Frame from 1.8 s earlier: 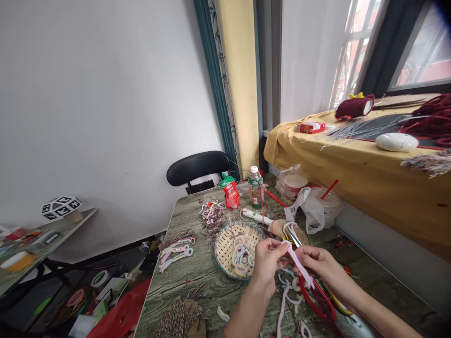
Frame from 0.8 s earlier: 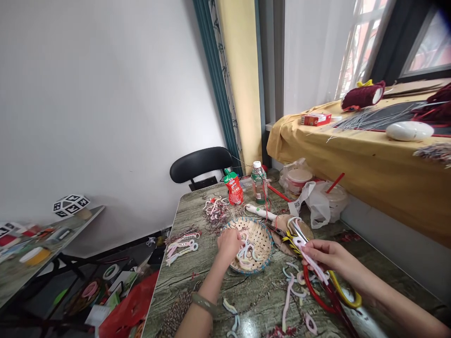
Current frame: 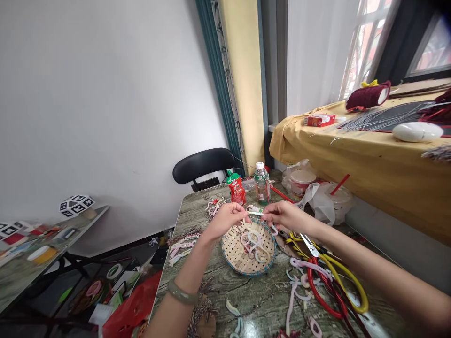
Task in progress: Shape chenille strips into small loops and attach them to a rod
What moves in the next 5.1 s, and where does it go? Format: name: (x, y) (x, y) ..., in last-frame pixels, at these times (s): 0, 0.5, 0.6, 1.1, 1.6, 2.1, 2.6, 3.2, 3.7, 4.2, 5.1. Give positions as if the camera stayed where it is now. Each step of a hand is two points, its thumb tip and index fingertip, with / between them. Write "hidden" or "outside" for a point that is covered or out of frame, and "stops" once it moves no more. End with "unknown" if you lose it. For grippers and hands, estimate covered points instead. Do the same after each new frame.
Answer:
pink looped chenille piece with dark red tail: (311, 267) (311, 267) (311, 267) (311, 267) (311, 266) (306, 262) (310, 253) (303, 252) (306, 254) (311, 260) (322, 268)
pastel yellow-pink chenille strip: (255, 214) (266, 222) (268, 226) (264, 236) (334, 219) (361, 234) (330, 245) (325, 240) (326, 259) (331, 260) hidden
left hand: (249, 213)/(249, 218) (234, 229)/(235, 228) (235, 233)/(236, 231) (261, 234)/(264, 234) (300, 253)/(299, 252) (289, 244)/(292, 244) (287, 225)/(287, 224) (287, 225)/(284, 223) (282, 216)/(284, 217) (296, 228)/(292, 233) (296, 222)/(301, 226)
right hand: (259, 217)/(261, 222) (300, 215)/(305, 219) (305, 218)/(310, 221) (264, 234)/(262, 227) (332, 199)/(331, 204) (347, 214)/(343, 217) (312, 222)/(312, 234) (296, 209)/(295, 211) (289, 230)/(293, 246) (295, 234)/(299, 245) (307, 240)/(304, 253)

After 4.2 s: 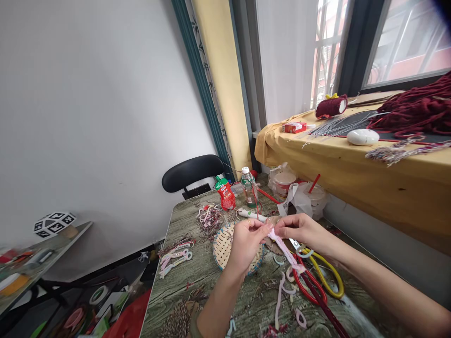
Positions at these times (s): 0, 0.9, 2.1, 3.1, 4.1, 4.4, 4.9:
pink looped chenille piece with dark red tail: (285, 251) (293, 257) (295, 260) (291, 247) (294, 248) (295, 247) (296, 244)
pastel yellow-pink chenille strip: (303, 250) hidden hidden (307, 251) hidden hidden (284, 221)
left hand: (274, 224)/(271, 229) (272, 218)/(278, 222) (281, 228)/(277, 233) (281, 224)/(276, 226) (294, 233)/(286, 230) (290, 232)/(283, 230) (286, 232)/(294, 227)
right hand: (274, 230)/(278, 240) (283, 234)/(281, 246) (290, 239)/(292, 240) (291, 230)/(289, 234) (286, 234)/(285, 230) (287, 233)/(293, 232) (291, 232)/(295, 226)

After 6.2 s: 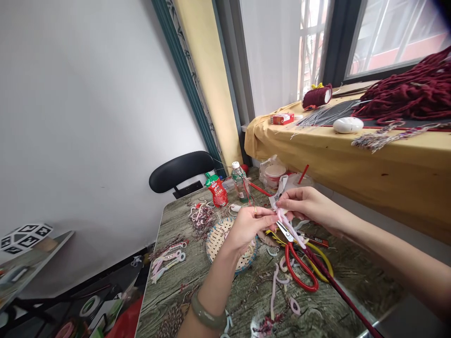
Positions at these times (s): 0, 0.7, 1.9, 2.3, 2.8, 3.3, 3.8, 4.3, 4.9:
pink looped chenille piece with dark red tail: (292, 229) (289, 225) (277, 213) (277, 214) (275, 213) (276, 212) (278, 221) (282, 213) (279, 218)
pastel yellow-pink chenille strip: (276, 210) (271, 215) (263, 210) (261, 211) (261, 210) (251, 206) (252, 212) (255, 202) (264, 204)
left hand: (285, 217)/(283, 220) (275, 201)/(274, 208) (284, 209)/(281, 217) (289, 216)/(285, 224) (289, 218)/(286, 226) (246, 187)/(265, 203) (259, 204)/(262, 208) (253, 206)/(254, 213) (263, 195)/(266, 197)
right hand: (274, 204)/(282, 212) (271, 212)/(273, 213) (261, 193)/(262, 200) (260, 192)/(261, 199) (258, 188)/(258, 194) (256, 190)/(260, 198) (262, 206)/(263, 207) (262, 198)/(267, 202) (263, 203)/(263, 199)

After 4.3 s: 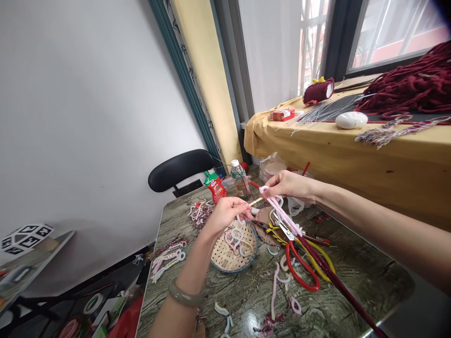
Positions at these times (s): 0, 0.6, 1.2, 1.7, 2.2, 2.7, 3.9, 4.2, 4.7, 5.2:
pink looped chenille piece with dark red tail: (282, 213) (279, 218) (278, 210) (274, 214) (277, 214) (274, 211) (265, 228) (263, 223) (269, 217) (269, 215)
pastel yellow-pink chenille strip: (254, 202) (263, 204) (265, 214) (275, 224) (279, 222) (260, 208) (252, 225) (250, 220) (256, 212) (254, 209)
left hand: (253, 205)/(253, 212) (262, 195)/(265, 196) (263, 185)/(261, 189) (260, 188)/(256, 192) (260, 188)/(256, 192) (258, 186)/(255, 189) (252, 207)/(250, 207) (250, 202)/(248, 204) (255, 196)/(254, 198) (257, 195)/(253, 196)
right hand: (262, 198)/(267, 201) (262, 203)/(263, 199) (266, 210)/(257, 221) (288, 235)/(281, 240) (309, 246)/(310, 258) (274, 192)/(273, 202) (245, 186)/(245, 184) (243, 188)/(243, 188) (257, 205)/(251, 206) (257, 196)/(259, 197)

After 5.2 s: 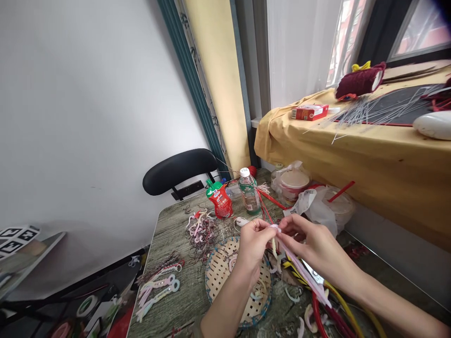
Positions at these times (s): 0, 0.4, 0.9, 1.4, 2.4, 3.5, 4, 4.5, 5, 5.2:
pink looped chenille piece with dark red tail: (301, 268) (307, 268) (308, 264) (308, 262) (307, 255) (322, 246) (315, 247) stops
pastel yellow-pink chenille strip: (275, 251) (282, 258) (282, 248) (284, 247) (287, 237) (297, 231) stops
thin red string: (266, 212) (269, 214) (280, 217) (284, 209) (267, 206) (288, 198) (277, 197) stops
left hand: (280, 228)/(274, 230) (279, 227)/(282, 228) (283, 222)/(277, 226) (283, 221)/(284, 220) (274, 207)/(274, 210) (287, 192)/(288, 192) (273, 197)/(276, 197) (275, 192)/(278, 198) (276, 193)/(279, 198) (275, 196)/(275, 199)
right hand: (280, 232)/(281, 231) (280, 234)/(279, 234) (285, 214)/(296, 222) (280, 180)/(297, 192) (261, 209)/(259, 206) (288, 191)/(293, 203) (283, 196)/(287, 210) (277, 192)/(275, 197) (280, 201)/(269, 201) (279, 199)/(277, 204)

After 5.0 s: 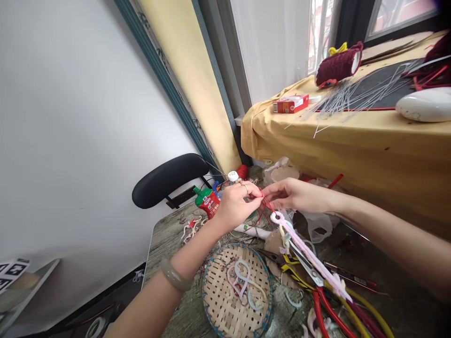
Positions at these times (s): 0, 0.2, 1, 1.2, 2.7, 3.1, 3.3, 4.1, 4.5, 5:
pink looped chenille piece with dark red tail: (309, 254) (308, 255) (305, 254) (306, 256) (305, 258) (303, 257) (304, 257) (299, 260) (300, 261) (302, 257)
thin red string: (266, 203) (266, 204) (266, 205) (267, 206) (256, 185) (262, 203) (264, 202) (259, 208) (255, 207) (259, 202)
left hand: (262, 197)/(265, 203) (261, 201)/(262, 204) (260, 198)/(257, 201) (260, 197)/(258, 200) (263, 202)/(264, 203) (261, 200)/(260, 199) (262, 200)/(257, 198) (256, 205)/(253, 203) (253, 206)/(252, 203) (250, 197)/(249, 197)
right hand: (267, 205)/(256, 205) (266, 202)/(265, 208) (279, 210)/(280, 218) (278, 211)/(281, 218) (262, 174)/(258, 173) (267, 200)/(266, 204) (283, 210)/(285, 213) (311, 218)/(313, 213) (255, 206)/(249, 205) (257, 204)/(252, 203)

